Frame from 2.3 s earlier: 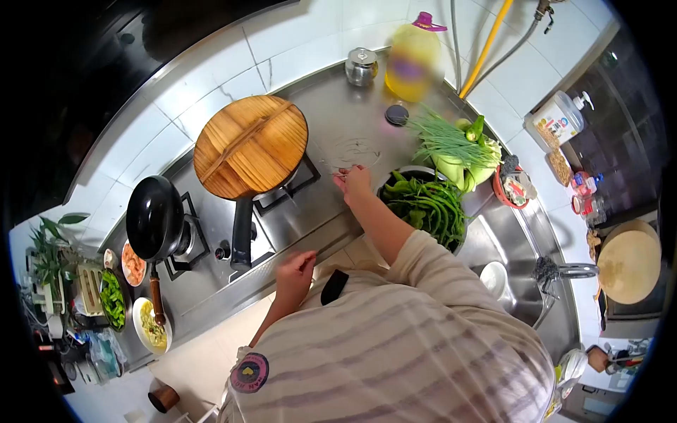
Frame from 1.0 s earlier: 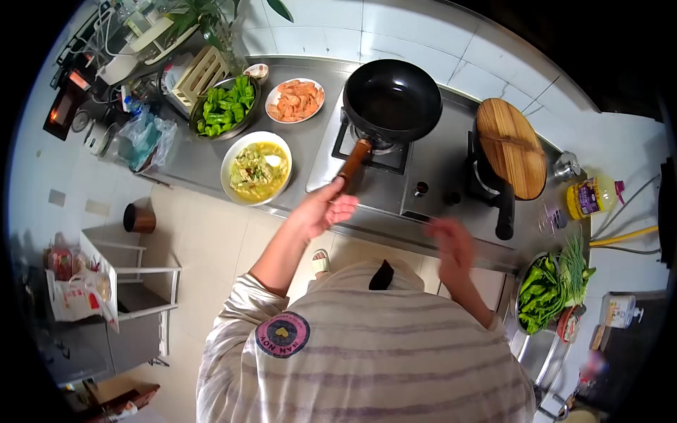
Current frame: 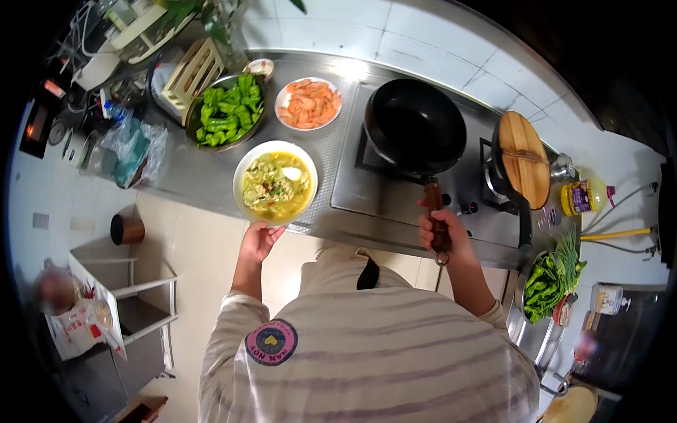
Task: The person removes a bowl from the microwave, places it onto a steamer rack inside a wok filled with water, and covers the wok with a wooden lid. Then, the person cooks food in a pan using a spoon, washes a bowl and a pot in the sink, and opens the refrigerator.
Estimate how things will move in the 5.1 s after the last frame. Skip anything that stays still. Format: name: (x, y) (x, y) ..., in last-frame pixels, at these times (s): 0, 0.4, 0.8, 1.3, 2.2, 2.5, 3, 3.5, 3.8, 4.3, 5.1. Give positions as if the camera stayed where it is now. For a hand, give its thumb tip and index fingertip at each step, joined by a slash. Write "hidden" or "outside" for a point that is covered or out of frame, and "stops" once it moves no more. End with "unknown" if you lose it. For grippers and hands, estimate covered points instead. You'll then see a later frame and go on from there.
large white bowl: (275, 183) (277, 184) (282, 185) (314, 151) (403, 117) (394, 117) (387, 111) (385, 103) (383, 87) (390, 90) (421, 104)
white soup spoon: (291, 173) (292, 173) (301, 174) (340, 145) (415, 122) (408, 123) (401, 117) (402, 72) (428, 65) (442, 85) (460, 110)
left hand: (265, 220)/(270, 212) (271, 222)/(269, 210) (267, 226)/(262, 208) (279, 196)/(295, 177) (366, 145)/(374, 129) (357, 147)/(356, 122) (351, 140)/(353, 118) (346, 122)/(362, 116) (352, 98)/(360, 95) (365, 90)/(363, 87) (420, 83)/(415, 70)
right hand: (435, 212)/(421, 203) (445, 204)/(439, 192) (416, 139)/(412, 134) (425, 133)/(424, 131) (433, 110)/(436, 113) (420, 117)/(428, 115) (406, 115)/(418, 109) (420, 74)/(419, 75) (444, 69)/(444, 73) (457, 87)/(458, 91) (475, 115)/(477, 122)

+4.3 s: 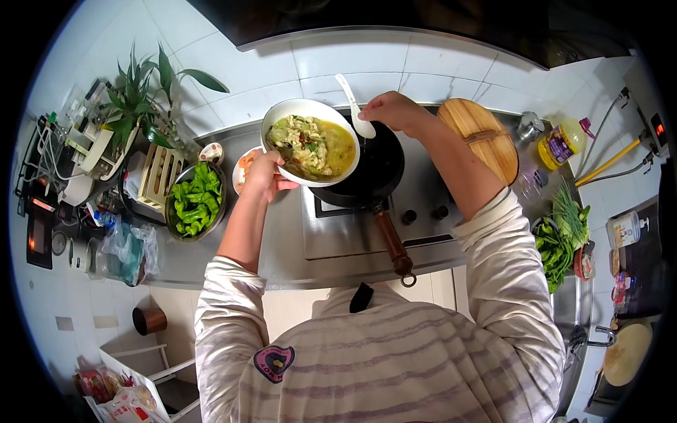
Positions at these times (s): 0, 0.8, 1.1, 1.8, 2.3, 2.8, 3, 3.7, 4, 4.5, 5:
large white bowl: (310, 143) (344, 141) (361, 129) (357, 108) (322, 134) (281, 195) (262, 225) (250, 256) (246, 260) (246, 258) (251, 256)
white soup spoon: (357, 114) (385, 130) (394, 138) (379, 136) (366, 137) (284, 191) (265, 222) (262, 254) (256, 259) (254, 255) (254, 261)
left hand: (281, 157)/(283, 152) (328, 127)/(321, 115) (348, 130)/(352, 108) (338, 100)/(350, 71) (272, 145)/(277, 140) (243, 224)/(244, 213) (233, 253)/(233, 244) (236, 286)/(232, 278) (238, 289)/(232, 281) (236, 286)/(230, 280) (259, 309)/(253, 307)
right hand: (359, 116)/(364, 118) (389, 133)/(396, 138) (401, 146)/(406, 148) (390, 151)/(390, 151) (378, 138)/(379, 136) (296, 189)/(299, 185) (277, 215)/(279, 214) (286, 222)/(276, 206) (370, 192)/(376, 179) (409, 203)/(415, 191) (467, 248)/(477, 232)

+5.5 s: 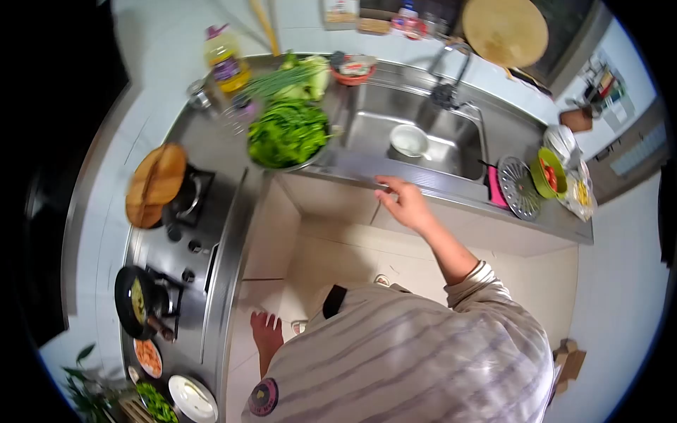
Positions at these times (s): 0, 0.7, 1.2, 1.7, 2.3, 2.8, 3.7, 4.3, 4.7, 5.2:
left hand: (254, 315)/(258, 311) (389, 131)/(393, 131) (412, 92)/(418, 92) (417, 104)/(413, 102) (410, 102)/(415, 104) (418, 95)/(422, 101) (413, 122)/(410, 107) (409, 138)/(410, 124) (415, 129)/(416, 109) (405, 131)/(402, 116)
right hand: (378, 194)/(379, 178) (469, 114)/(470, 106) (432, 97)/(432, 94) (414, 113)/(412, 108) (413, 100)/(411, 106) (422, 96)/(413, 105) (463, 96)/(462, 105) (445, 138)/(443, 138) (451, 132)/(449, 125) (446, 133)/(446, 131)

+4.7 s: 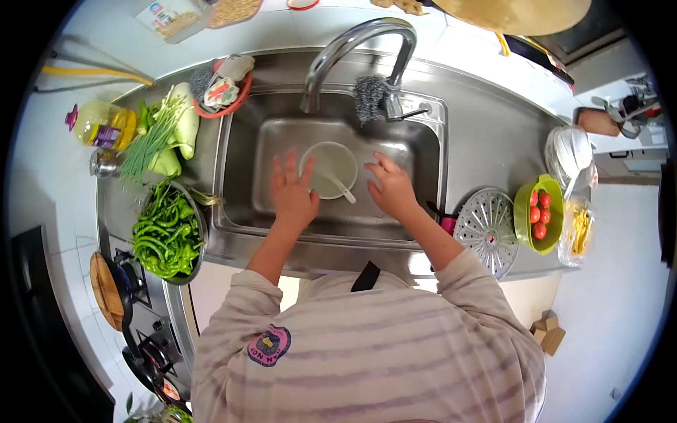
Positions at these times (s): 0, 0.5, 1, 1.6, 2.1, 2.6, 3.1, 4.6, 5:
long white plastic ladle: (341, 185) (341, 185) (335, 182) (341, 154) (469, 150) (477, 124) (462, 124) stops
white and red dish sponge: (220, 93) (220, 93) (220, 93) (220, 93) (220, 93) (225, 88) (248, 109) (301, 169) (295, 153)
left hand: (310, 195)/(309, 160) (296, 199)/(291, 172) (303, 210)/(301, 193) (303, 204)/(300, 187) (263, 148)/(244, 127) (237, 93)/(216, 81) (250, 126)/(241, 108) (295, 167)/(308, 168) (307, 179)/(309, 168)
right hand: (376, 181)/(375, 166) (370, 178)/(374, 168) (338, 195)/(343, 202) (382, 182)/(382, 179) (482, 197)/(475, 205) (479, 163)/(475, 168) (413, 152)/(410, 149) (307, 184)/(301, 171) (311, 163)/(297, 155)

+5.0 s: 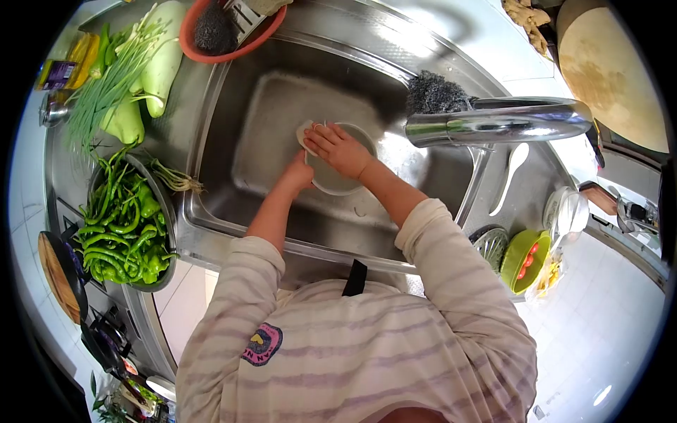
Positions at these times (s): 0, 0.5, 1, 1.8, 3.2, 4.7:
small cream ceramic pot: (341, 164) (341, 161) (343, 162) (348, 159) (388, 203) (356, 182)
white and red dish sponge: (308, 133) (356, 122) (349, 140) (324, 161) (458, 196) (363, 159)
left hand: (313, 168)/(316, 151) (312, 165)/(312, 144) (313, 162)/(312, 147) (324, 169)/(329, 152) (357, 192)/(370, 187) (335, 188)/(349, 167)
right hand: (327, 152)/(311, 137) (356, 144)/(343, 127) (362, 161)/(352, 148) (330, 163)/(324, 157) (476, 195)/(469, 191) (356, 177)/(366, 159)

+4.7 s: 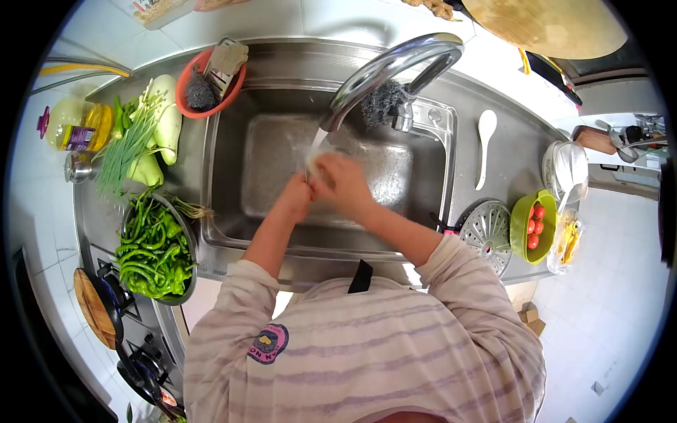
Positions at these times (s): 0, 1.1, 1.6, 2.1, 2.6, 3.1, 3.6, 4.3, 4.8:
small cream ceramic pot: (330, 184) (312, 177) (308, 177) (333, 188) (336, 186) (332, 180) (326, 175) (306, 173) (317, 167)
white and red dish sponge: (319, 160) (298, 168) (326, 160) (327, 152) (331, 142) (319, 158) (305, 176) (328, 154) hidden
left hand: (315, 193)/(324, 174) (306, 189)/(308, 177) (299, 198)/(307, 175) (314, 209)/(325, 196) (314, 205)/(327, 186) (309, 203)/(324, 185) (305, 193)/(315, 176) (289, 192)/(293, 167) (278, 194)/(290, 173)
right hand: (318, 175)/(324, 160) (311, 176)/(306, 156) (330, 173)/(324, 153) (327, 160)/(325, 146) (328, 152)/(328, 145) (325, 143)/(324, 140) (316, 185)/(311, 165) (332, 167)/(334, 146) (356, 163)/(336, 166)

